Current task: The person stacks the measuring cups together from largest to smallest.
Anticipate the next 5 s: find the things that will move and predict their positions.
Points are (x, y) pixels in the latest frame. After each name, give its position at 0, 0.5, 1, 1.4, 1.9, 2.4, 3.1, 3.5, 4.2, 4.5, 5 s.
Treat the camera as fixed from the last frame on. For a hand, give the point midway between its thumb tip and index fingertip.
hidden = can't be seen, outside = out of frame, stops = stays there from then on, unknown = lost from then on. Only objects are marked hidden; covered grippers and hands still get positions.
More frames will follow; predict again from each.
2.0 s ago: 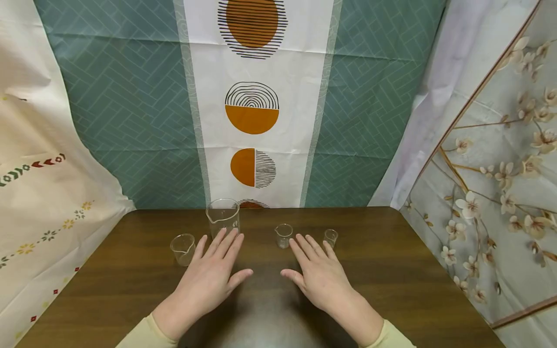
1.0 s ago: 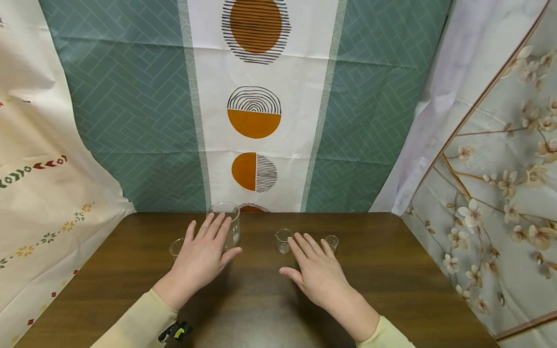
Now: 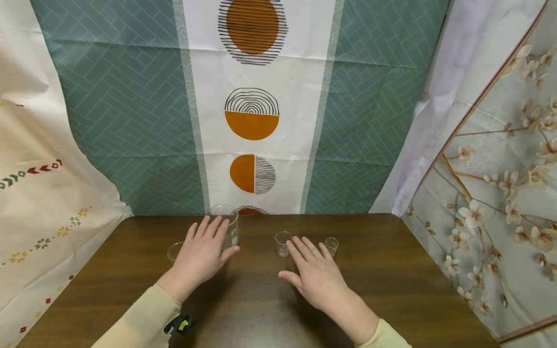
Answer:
large glass beaker: (224, 224) (224, 226) (229, 231) (232, 236) (236, 239) (241, 244) (249, 251) (256, 256) (265, 263) (268, 268) (272, 272)
left hand: (228, 235) (229, 237) (233, 243) (236, 247) (240, 253) (245, 259) (250, 267) (255, 273) (262, 283) (264, 287) (266, 293)

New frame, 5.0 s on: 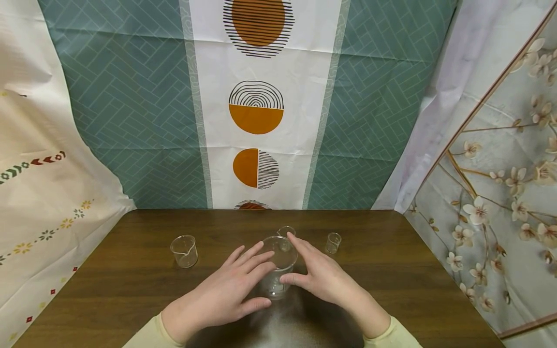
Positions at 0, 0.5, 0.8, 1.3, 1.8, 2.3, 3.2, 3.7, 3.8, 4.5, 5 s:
left hand: (270, 287) (271, 292) (271, 294) (270, 296) (270, 296) (270, 292) (244, 255) (227, 244) (224, 242) (211, 233) (202, 231)

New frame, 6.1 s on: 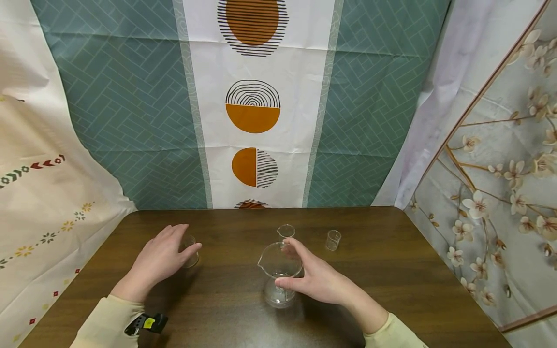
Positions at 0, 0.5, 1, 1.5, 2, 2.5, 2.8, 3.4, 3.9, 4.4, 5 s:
left hand: (189, 236) (186, 239) (187, 241) (186, 243) (182, 247) (184, 246) (184, 247) (185, 247) (187, 247) (187, 249) (190, 244)

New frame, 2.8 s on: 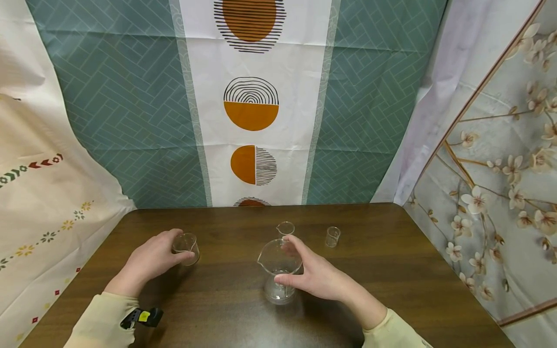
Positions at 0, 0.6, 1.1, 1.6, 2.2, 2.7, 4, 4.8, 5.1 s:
medium glass beaker: (186, 249) (187, 250) (189, 250) (189, 250) (192, 246) (203, 241) (243, 239) (264, 242) (271, 243)
left hand: (184, 245) (184, 245) (186, 245) (187, 247) (190, 242) (201, 237) (240, 234) (263, 240) (268, 241)

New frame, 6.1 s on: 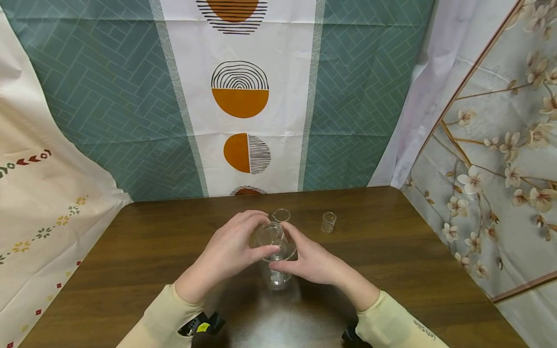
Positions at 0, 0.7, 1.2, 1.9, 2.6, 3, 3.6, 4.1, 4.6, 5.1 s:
medium glass beaker: (271, 240) (272, 242) (273, 243) (273, 244) (275, 248) (277, 251) (278, 255) (279, 259) stops
left hand: (271, 239) (272, 241) (273, 242) (274, 242) (275, 246) (279, 247) (280, 250) stops

